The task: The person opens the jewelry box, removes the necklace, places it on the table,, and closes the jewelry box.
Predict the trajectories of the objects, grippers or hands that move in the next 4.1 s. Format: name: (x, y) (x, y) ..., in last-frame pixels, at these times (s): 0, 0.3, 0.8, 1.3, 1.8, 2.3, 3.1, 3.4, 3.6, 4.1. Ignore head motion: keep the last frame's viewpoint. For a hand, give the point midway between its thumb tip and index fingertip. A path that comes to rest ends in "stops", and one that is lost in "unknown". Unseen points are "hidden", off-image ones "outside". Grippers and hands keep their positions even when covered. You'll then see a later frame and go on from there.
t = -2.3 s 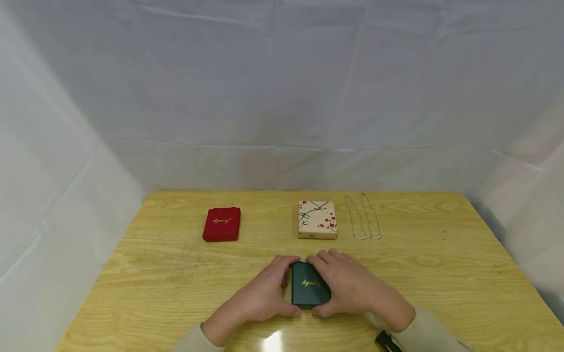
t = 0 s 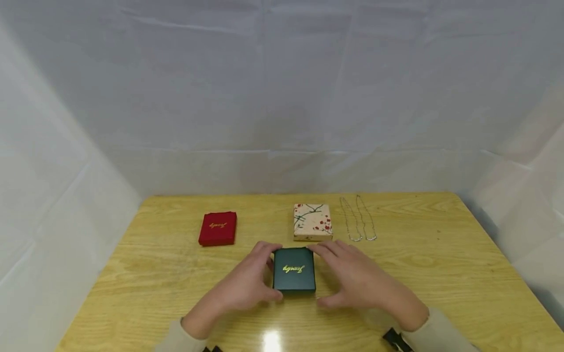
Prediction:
green jewelry box: (293, 270) (283, 259) (269, 238) (267, 225) stops
left hand: (275, 266) (266, 256) (252, 236) (251, 223) (253, 221) (253, 219) (238, 214) (228, 217) (225, 218) (217, 223)
right hand: (304, 269) (313, 267) (323, 271) (330, 281) (330, 286) unknown

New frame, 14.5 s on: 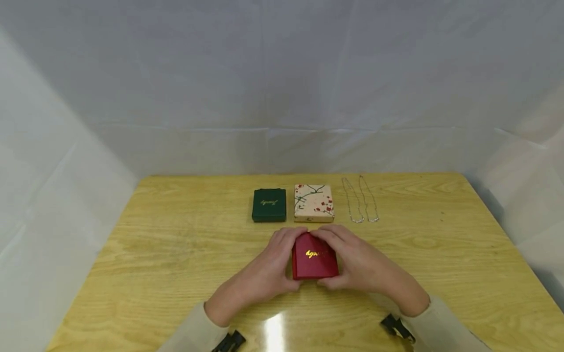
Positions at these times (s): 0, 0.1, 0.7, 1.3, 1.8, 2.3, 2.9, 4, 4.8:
red jewelry box sleeve with gold lettering: (316, 255) (315, 256) (315, 256) (316, 255) (319, 256) (337, 255) (363, 256) (402, 266) (406, 268)
red jewelry box tray: hidden hidden hidden hidden (295, 259) (304, 262) stops
black foam necklace pad: hidden hidden hidden hidden (295, 257) (304, 260) stops
right hand: (307, 255) (306, 255) (306, 255) (306, 254) (312, 255) (329, 256) (351, 256) (390, 264) (391, 265)

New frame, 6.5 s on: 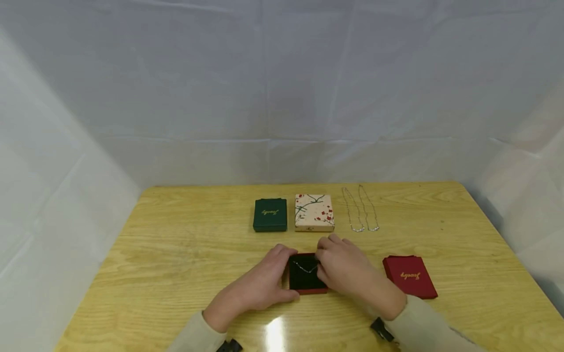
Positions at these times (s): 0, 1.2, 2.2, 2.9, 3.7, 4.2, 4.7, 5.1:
black foam necklace pad: (307, 272) (307, 272) (307, 271) (307, 264) stops
left hand: (292, 269) (291, 269) (290, 270) (294, 265) (291, 257) stops
right hand: (311, 261) (312, 260) (311, 258) (311, 245) (312, 242) (308, 250) (301, 263) (300, 263)

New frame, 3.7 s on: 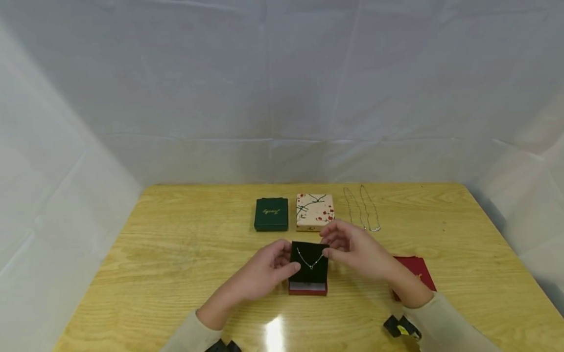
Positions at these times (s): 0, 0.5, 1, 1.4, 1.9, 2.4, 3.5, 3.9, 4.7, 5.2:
silver necklace with pendant: (310, 262) (309, 260) (306, 259) (306, 259) (305, 257) (305, 259) (311, 243) (302, 238) (297, 235) (303, 235)
right hand: (313, 242) (309, 250) (302, 262) (301, 263) (301, 262) (303, 265) (304, 239) (293, 234) (290, 228) (297, 226)

